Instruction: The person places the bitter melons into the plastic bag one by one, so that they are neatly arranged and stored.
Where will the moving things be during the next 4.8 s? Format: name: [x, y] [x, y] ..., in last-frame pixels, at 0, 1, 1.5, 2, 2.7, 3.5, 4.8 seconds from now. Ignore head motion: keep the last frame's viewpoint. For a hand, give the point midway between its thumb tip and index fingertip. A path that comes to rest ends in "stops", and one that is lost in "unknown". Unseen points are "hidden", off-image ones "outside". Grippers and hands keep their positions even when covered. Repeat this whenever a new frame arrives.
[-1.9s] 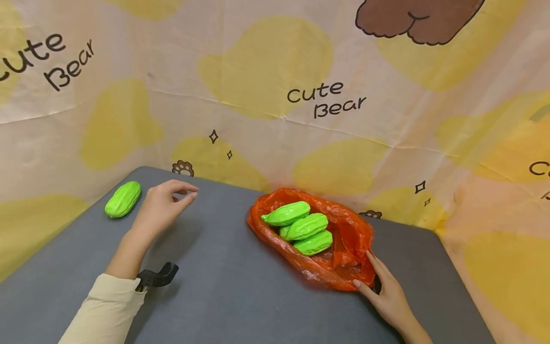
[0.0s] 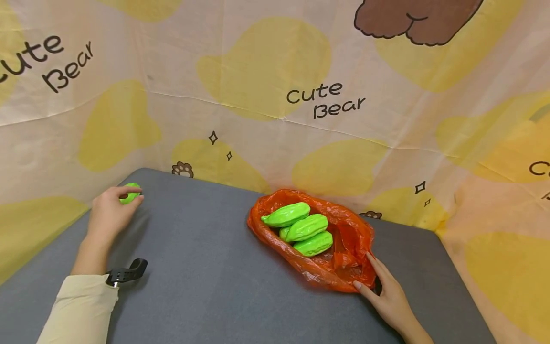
green bitter melon: [124, 199] [123, 199] [136, 200] [148, 206] [152, 207] [158, 211] [176, 214]
left hand: [137, 192] [122, 196] [130, 200] [142, 202] [150, 200] [158, 204] [178, 207]

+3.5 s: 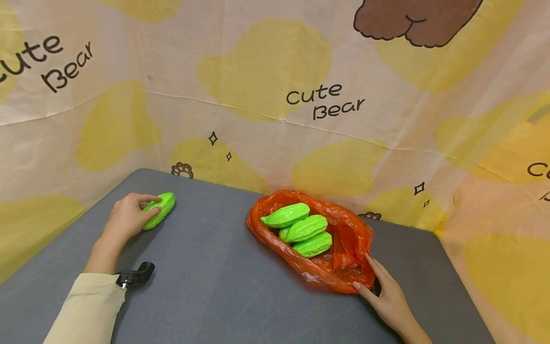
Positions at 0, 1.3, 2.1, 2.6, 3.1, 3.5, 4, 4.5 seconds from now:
green bitter melon: [157, 211] [175, 215] [182, 218] [185, 219] stops
left hand: [158, 204] [177, 208] [184, 210] stops

